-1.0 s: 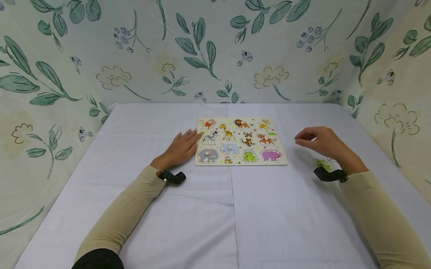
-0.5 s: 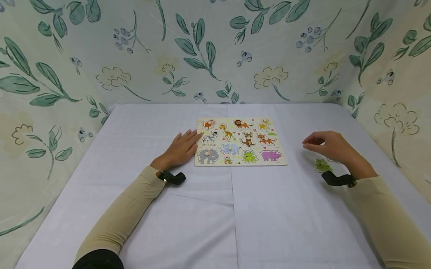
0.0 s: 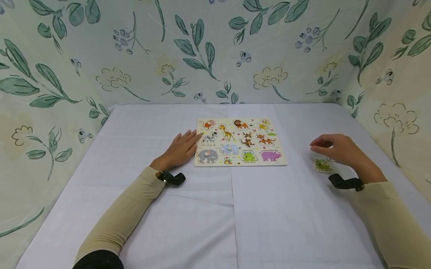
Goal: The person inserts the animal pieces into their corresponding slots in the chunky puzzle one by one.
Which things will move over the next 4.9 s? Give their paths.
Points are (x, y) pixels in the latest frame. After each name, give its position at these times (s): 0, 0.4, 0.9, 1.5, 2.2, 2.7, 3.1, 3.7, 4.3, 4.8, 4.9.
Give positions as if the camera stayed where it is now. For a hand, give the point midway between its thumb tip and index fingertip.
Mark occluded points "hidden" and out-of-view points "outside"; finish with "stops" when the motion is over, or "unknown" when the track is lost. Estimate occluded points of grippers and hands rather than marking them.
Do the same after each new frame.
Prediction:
green frog puzzle piece: (323, 165) (323, 165) (323, 165) (323, 165) (323, 165) (323, 166) (322, 166) (322, 166) (320, 165) (310, 158) (307, 157)
right hand: (315, 148) (323, 147) (325, 151) (326, 157) (328, 162) (325, 162) (325, 164) (325, 164) (324, 162) (314, 156) (311, 154)

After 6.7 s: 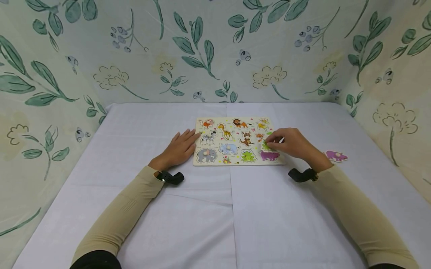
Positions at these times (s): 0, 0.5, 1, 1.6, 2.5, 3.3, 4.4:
green frog puzzle piece: (267, 146) (261, 146) (255, 147) (251, 151) (248, 154) stops
right hand: (270, 144) (264, 144) (258, 145) (254, 149) (251, 153) stops

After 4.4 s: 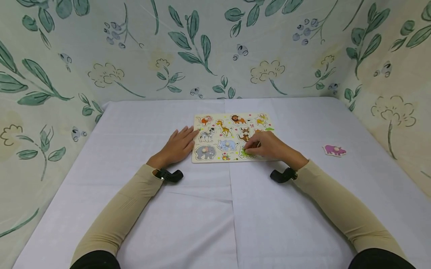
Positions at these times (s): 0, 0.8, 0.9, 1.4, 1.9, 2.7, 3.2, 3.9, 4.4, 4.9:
right hand: (249, 152) (249, 152) (249, 152) (249, 152) (250, 150) (254, 144) (258, 140) (268, 137) (282, 135) (295, 135)

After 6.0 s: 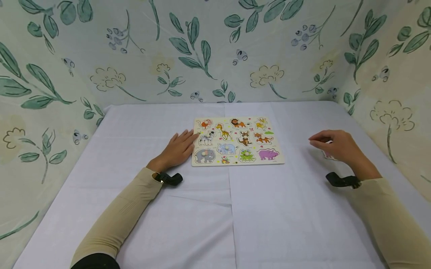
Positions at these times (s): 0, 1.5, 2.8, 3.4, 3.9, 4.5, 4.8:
right hand: (315, 142) (334, 142) (340, 148) (339, 151) stops

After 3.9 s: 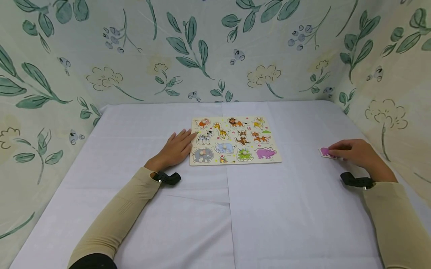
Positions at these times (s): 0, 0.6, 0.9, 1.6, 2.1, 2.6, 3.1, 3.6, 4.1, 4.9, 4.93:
purple hippo puzzle piece: (328, 152) (328, 152) (326, 150) (312, 146) (295, 137) (276, 138) (271, 140) (271, 140) (270, 141) (266, 145) (266, 146)
right hand: (333, 151) (334, 151) (332, 149) (319, 145) (301, 136) (281, 136) (276, 140) (276, 139) (275, 140) (271, 145) (271, 145)

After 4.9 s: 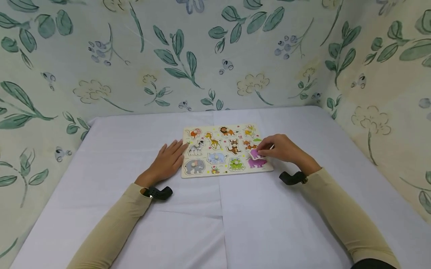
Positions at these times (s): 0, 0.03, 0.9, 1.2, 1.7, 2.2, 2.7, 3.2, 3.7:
right hand: (262, 153) (262, 153) (260, 155) (259, 157) (260, 160) (260, 161) (259, 162) (259, 162) (261, 158)

